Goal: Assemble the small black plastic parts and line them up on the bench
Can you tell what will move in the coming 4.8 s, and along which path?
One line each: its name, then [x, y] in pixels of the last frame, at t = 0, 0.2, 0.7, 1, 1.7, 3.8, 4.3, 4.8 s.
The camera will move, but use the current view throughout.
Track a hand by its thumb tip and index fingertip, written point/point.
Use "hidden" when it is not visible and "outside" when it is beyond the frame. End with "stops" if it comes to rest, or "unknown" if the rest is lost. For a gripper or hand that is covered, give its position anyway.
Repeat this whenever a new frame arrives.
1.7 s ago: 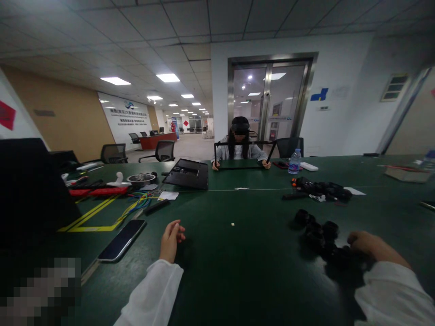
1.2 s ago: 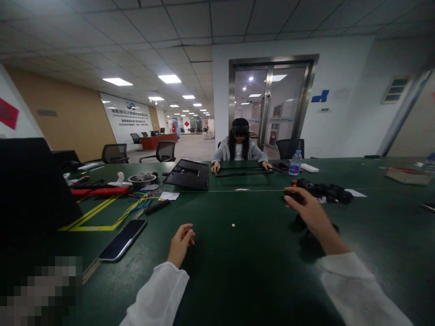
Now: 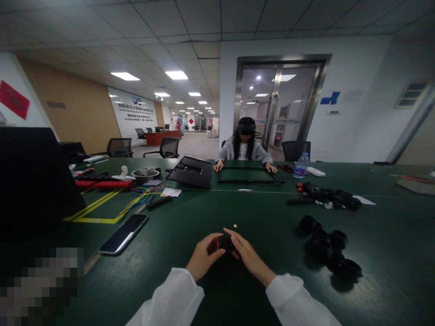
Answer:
right hand: [234, 235]/[226, 230] [232, 239]/[228, 231] [231, 241]/[229, 237] [232, 241]/[229, 238] [230, 250]/[228, 242] [233, 242]/[231, 236] stops

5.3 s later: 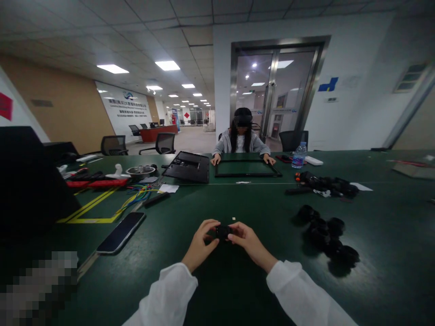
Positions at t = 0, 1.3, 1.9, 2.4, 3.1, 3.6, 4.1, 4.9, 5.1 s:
left hand: [219, 239]/[222, 224] [221, 238]/[218, 220] [220, 235]/[219, 225] [218, 231]/[219, 233] [218, 240]/[220, 222] [219, 235]/[219, 226] [219, 232]/[219, 230] [221, 238]/[221, 222] [220, 235]/[222, 226]

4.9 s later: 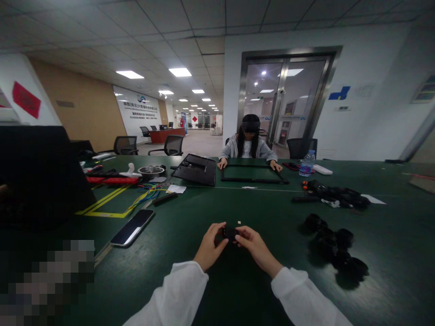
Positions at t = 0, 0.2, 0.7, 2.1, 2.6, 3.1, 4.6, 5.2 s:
left hand: [227, 239]/[228, 224] [227, 236]/[228, 228] [228, 241]/[228, 226] [228, 238]/[227, 229] [229, 243]/[229, 227] [230, 239]/[227, 234] [231, 243]/[228, 242] [230, 241]/[221, 246]

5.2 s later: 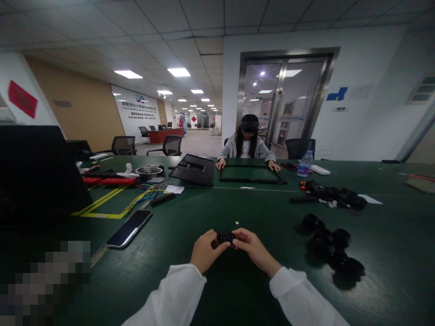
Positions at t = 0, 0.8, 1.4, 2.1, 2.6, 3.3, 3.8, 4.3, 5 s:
left hand: [228, 242]/[218, 247] [228, 243]/[227, 239] [227, 243]/[226, 230] [228, 246]/[226, 238] [228, 246]/[223, 244] [226, 243]/[225, 228] [226, 243]/[225, 233] [223, 236]/[220, 246] [226, 242]/[225, 229]

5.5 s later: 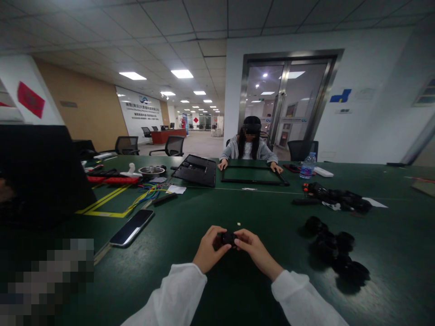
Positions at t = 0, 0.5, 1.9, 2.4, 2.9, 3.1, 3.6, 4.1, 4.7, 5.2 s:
small black plastic threaded body: [232, 238] [232, 238] [233, 237] [231, 239] [231, 239] [232, 239] [247, 231] hidden hidden [297, 230]
small black plastic ring cap: [226, 237] [225, 236] [226, 236] [224, 238] [223, 240] [219, 239] [213, 233] [212, 231] [213, 231] [219, 237]
left hand: [229, 245]/[228, 233] [228, 242]/[228, 232] [228, 240]/[227, 240] [227, 238]/[227, 237] [221, 231]/[225, 237] [218, 230]/[222, 237] [210, 224]/[216, 229] [208, 225]/[214, 228] [208, 224]/[213, 226] [216, 227]/[219, 233]
right hand: [237, 240]/[234, 237] [237, 239]/[234, 236] [239, 239]/[235, 235] [236, 243]/[233, 237] [238, 243]/[234, 236] [240, 238]/[235, 233] [254, 224]/[245, 222] [289, 221]/[286, 217] [285, 220]/[285, 211] [250, 235]/[244, 221]

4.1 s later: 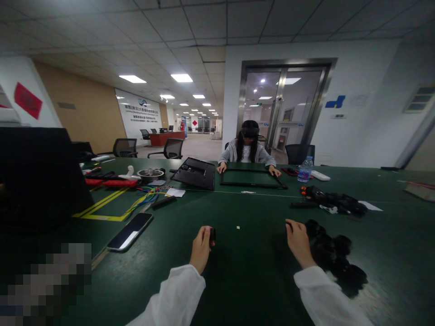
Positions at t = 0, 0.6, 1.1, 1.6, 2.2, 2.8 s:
small black plastic ring cap: [212, 235] [212, 234] [219, 241] [230, 250] hidden hidden
left hand: [207, 228]/[213, 231] [208, 227]/[213, 230] [216, 231]/[218, 236] [230, 247]/[227, 249] [217, 231]/[221, 237] [213, 230]/[218, 234]
right hand: [288, 224]/[285, 220] [284, 223]/[283, 214] [249, 239]/[243, 224] [237, 252]/[227, 248] [303, 247]/[298, 247] [299, 235]/[290, 227]

